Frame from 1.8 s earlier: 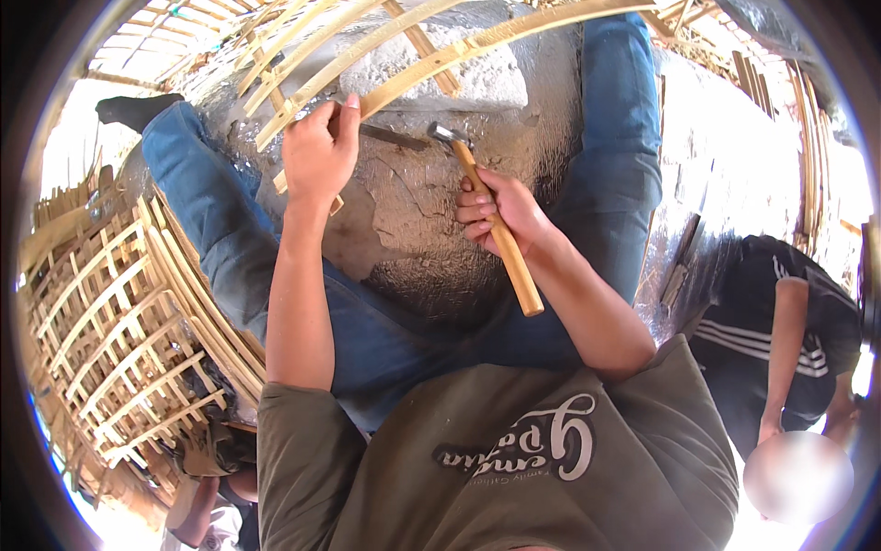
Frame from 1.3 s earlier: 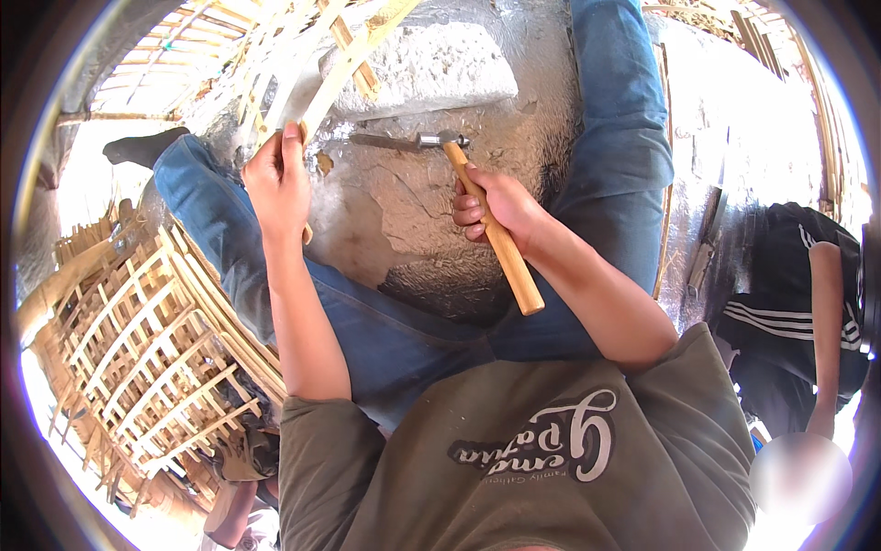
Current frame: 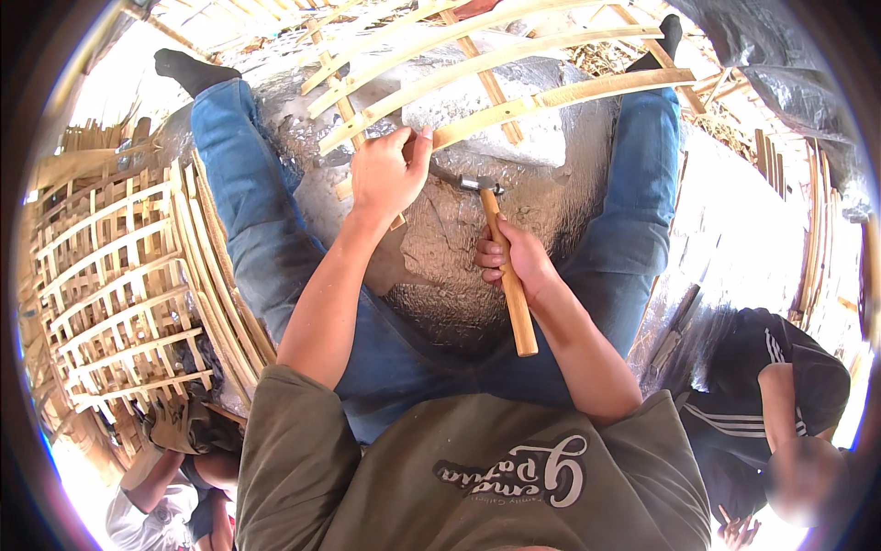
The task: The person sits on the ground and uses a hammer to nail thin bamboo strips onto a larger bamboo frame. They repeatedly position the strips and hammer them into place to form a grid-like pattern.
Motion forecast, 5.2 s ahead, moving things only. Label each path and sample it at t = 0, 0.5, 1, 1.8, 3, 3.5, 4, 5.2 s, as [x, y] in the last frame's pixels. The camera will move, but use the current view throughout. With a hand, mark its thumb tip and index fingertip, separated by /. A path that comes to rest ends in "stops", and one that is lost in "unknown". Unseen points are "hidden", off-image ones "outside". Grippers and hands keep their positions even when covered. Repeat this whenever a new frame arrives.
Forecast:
wooden-handled hammer: [508, 267] [506, 266] [506, 265] [506, 265] [507, 266] [507, 264] [507, 265] [490, 250]
bamboo lattice panel: [457, 33] [456, 30] [457, 34] [457, 36] [455, 37] [455, 37] [454, 35] outside
left hand: [428, 133]/[411, 155] [432, 132]/[412, 157] [433, 132]/[413, 156] [433, 132]/[414, 156] [442, 134]/[427, 137] [445, 138]/[429, 142] [462, 149]/[439, 129] [391, 111]/[389, 109]
right hand: [499, 214]/[492, 235] [498, 215]/[490, 235] [498, 216]/[489, 236] [497, 212]/[490, 235] [496, 211]/[489, 235] [497, 210]/[491, 236] [497, 211]/[492, 237] [479, 202]/[479, 224]

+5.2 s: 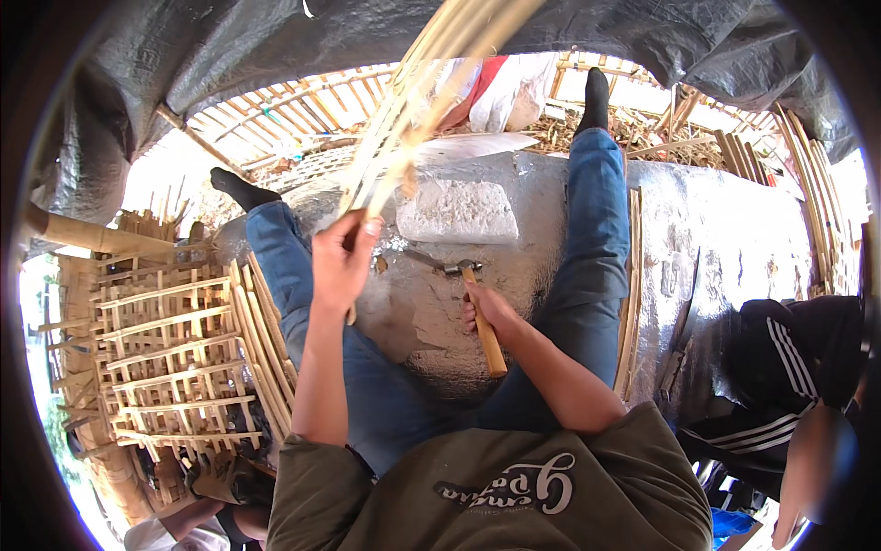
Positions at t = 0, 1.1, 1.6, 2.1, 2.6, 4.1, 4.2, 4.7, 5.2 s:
wooden-handled hammer: [482, 318] [477, 316] [489, 301] [571, 217] [472, 134] [431, 143] [421, 140] [394, 119] [453, 93]
bamboo lattice panel: [427, 76] [324, 83] [367, 65] [381, 118] [349, 32] [274, 195] [269, 200] [279, 175] [296, 177]
left hand: [378, 225]/[378, 223] [260, 259]/[279, 255] [269, 313]/[303, 277] [348, 293]/[374, 278] [371, 312]/[387, 292] [257, 325]/[297, 248] [244, 302]/[288, 231] [257, 222]/[271, 246] [225, 232]/[259, 255]
right hand: [467, 282]/[469, 299] [459, 277]/[465, 294] [471, 269]/[475, 279] [569, 192]/[567, 191] [462, 103]/[467, 112] [399, 134]/[420, 124] [390, 134]/[409, 124] [360, 108]/[381, 102] [430, 62]/[441, 67]

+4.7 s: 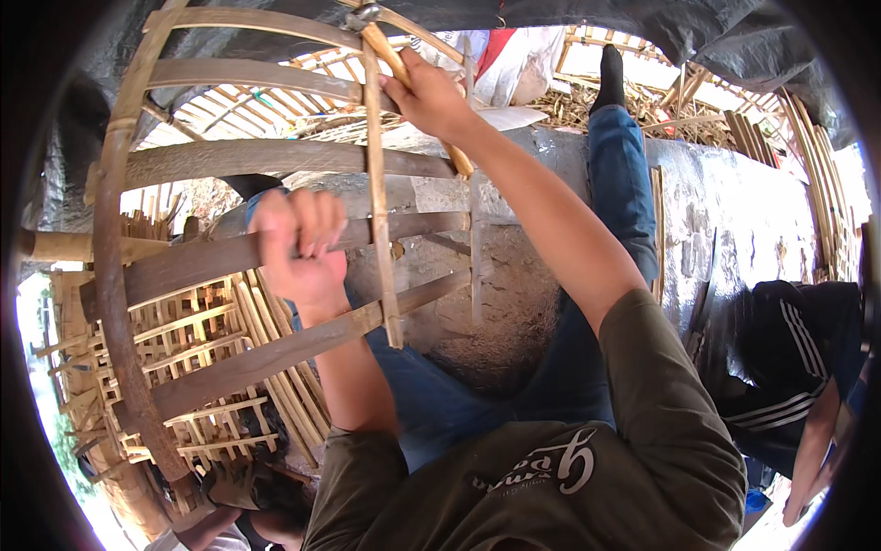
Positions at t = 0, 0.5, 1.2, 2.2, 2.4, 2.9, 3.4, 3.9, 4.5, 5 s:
wooden-handled hammer: [416, 90] [487, 62] [579, 194] [564, 210] [564, 206] stops
bamboo lattice panel: [289, 156] [315, 156] [346, 58] [384, 100] [371, 113] [314, 189] [319, 236] [296, 225] [294, 208] [308, 165]
left hand: [270, 214]/[289, 242] [232, 231]/[276, 255] [304, 66]/[319, 129] [336, 108]/[352, 170] [316, 130]/[338, 191] [240, 236]/[275, 265] [230, 331]/[276, 330] [233, 321]/[272, 318] [231, 255]/[271, 276] [238, 182]/[266, 215]
right hand: [377, 78]/[400, 71] [463, 27]/[474, 33] [574, 164]/[573, 183] [554, 174]/[552, 194] [553, 172]/[552, 195] [548, 172]/[552, 194] [556, 172]/[554, 193] [559, 170]/[556, 187] [554, 172]/[554, 195] [550, 170]/[559, 194]

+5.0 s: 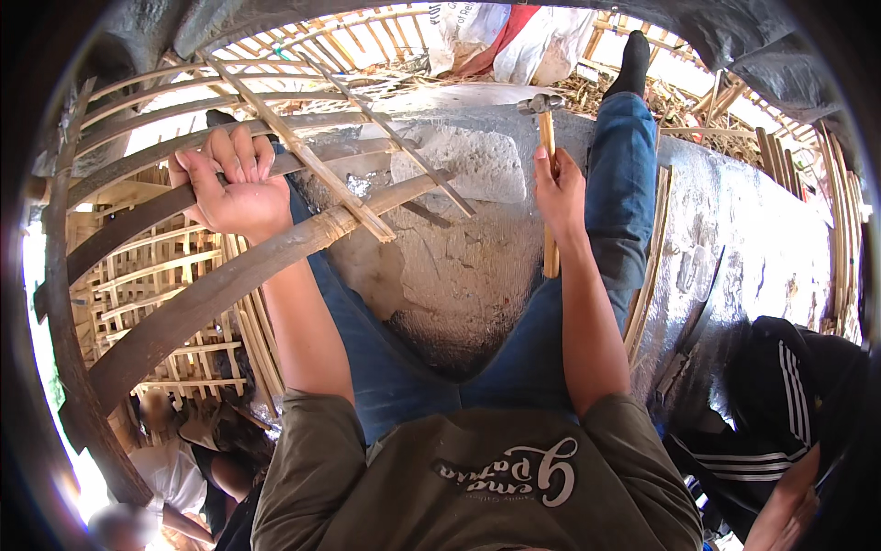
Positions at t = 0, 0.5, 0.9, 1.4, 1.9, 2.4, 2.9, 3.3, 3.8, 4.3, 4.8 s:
wooden-handled hammer: [549, 185] [553, 182] [555, 182] [550, 184] [544, 184] [543, 184] [542, 185] [541, 186] [536, 188] [520, 206] [515, 213]
bamboo lattice panel: [248, 128] [278, 69] [301, 30] [311, 15] [321, 6] outside outside outside outside [319, 9] [317, 18]
left hand: [183, 146]/[208, 174] [206, 79]/[223, 107] [229, 20]/[242, 55] outside outside outside outside outside outside outside/[304, 6] outside/[295, 9]
right hand: [537, 149]/[546, 176] [543, 146]/[547, 171] [545, 144]/[550, 171] [539, 146]/[546, 174] [530, 149]/[540, 173] [528, 148]/[538, 173] [527, 149]/[536, 174] [524, 151]/[535, 173] [520, 173]/[527, 178] [507, 210]/[516, 202] [503, 214]/[512, 207]

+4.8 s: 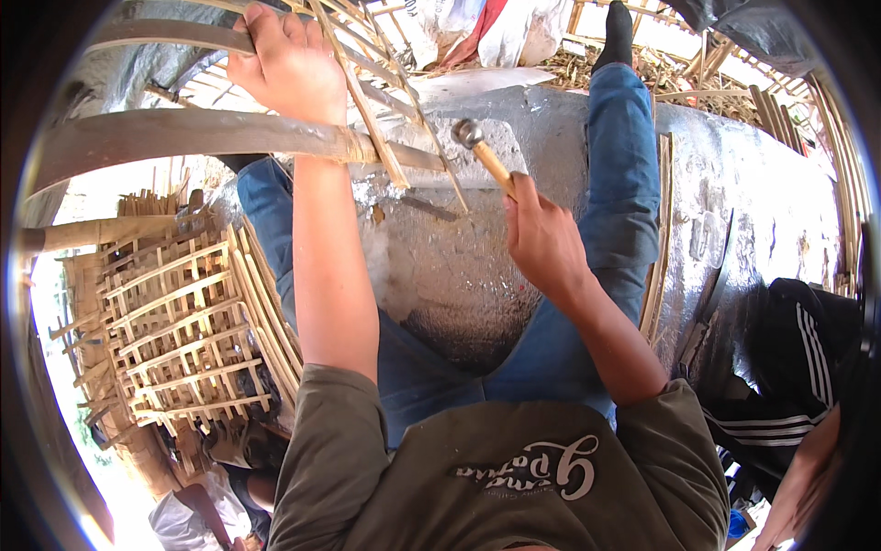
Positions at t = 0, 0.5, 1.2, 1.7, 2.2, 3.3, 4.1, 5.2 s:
wooden-handled hammer: [520, 197] [512, 216] [516, 210] [511, 227] [528, 202] [531, 210] [524, 224] [521, 216]
bamboo lattice panel: [289, 28] [284, 31] [294, 29] [301, 23] [311, 21] [303, 37] [282, 53] [278, 65]
left hand: [263, 10]/[264, 22] [255, 19]/[254, 28] [266, 10]/[263, 17] [269, 6]/[273, 19] [274, 7]/[272, 22] [266, 15]/[271, 53] [243, 58]/[253, 100] [232, 80]/[247, 119]
right hand: [508, 199]/[517, 191] [499, 209]/[509, 204] [502, 199]/[511, 199] [497, 212]/[508, 209] [507, 194]/[515, 197] [523, 185]/[525, 201] [510, 201]/[515, 212] [509, 197]/[511, 208]

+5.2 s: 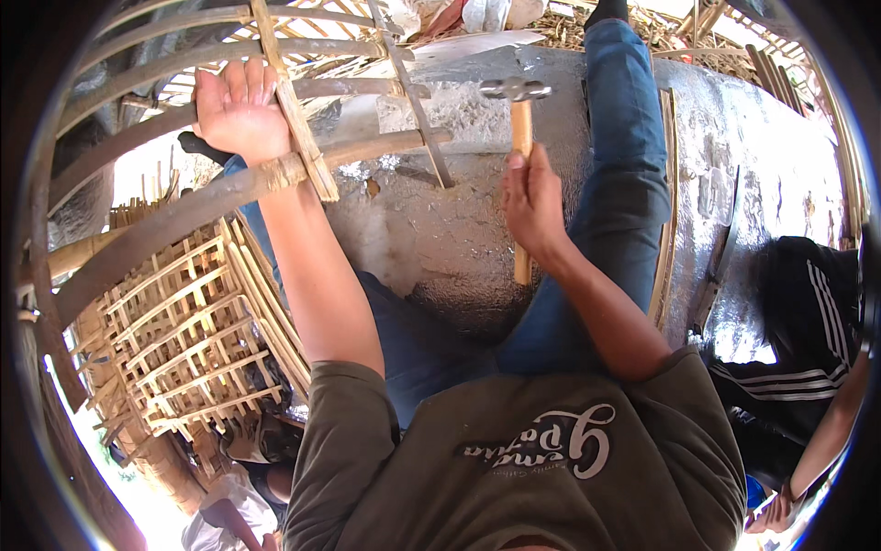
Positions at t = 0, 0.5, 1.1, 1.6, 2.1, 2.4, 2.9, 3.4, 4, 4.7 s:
wooden-handled hammer: [522, 180] [506, 196] [524, 179] [535, 173] [498, 154] [498, 165] [511, 166] [511, 167] [514, 166] [513, 156]
bamboo lattice panel: [248, 50] [247, 70] [250, 88] [273, 145] [275, 162] [280, 166] [286, 150] [289, 154] [303, 161] [302, 164]
left hand: [201, 72]/[221, 109] [192, 99]/[216, 129] [190, 127]/[218, 149] [219, 180]/[244, 193] [242, 195]/[261, 202] [263, 198]/[273, 197] [328, 219]/[341, 194] [403, 290]/[417, 283] [413, 132]/[378, 127] [380, 111]/[371, 109]
right hand: [508, 161]/[511, 173] [491, 176]/[500, 182] [504, 159]/[518, 172] [509, 148]/[525, 164] [457, 127]/[490, 134] [459, 142]/[488, 136] [474, 147]/[503, 136] [474, 145]/[500, 138] [481, 144]/[504, 138] [478, 137]/[499, 131]

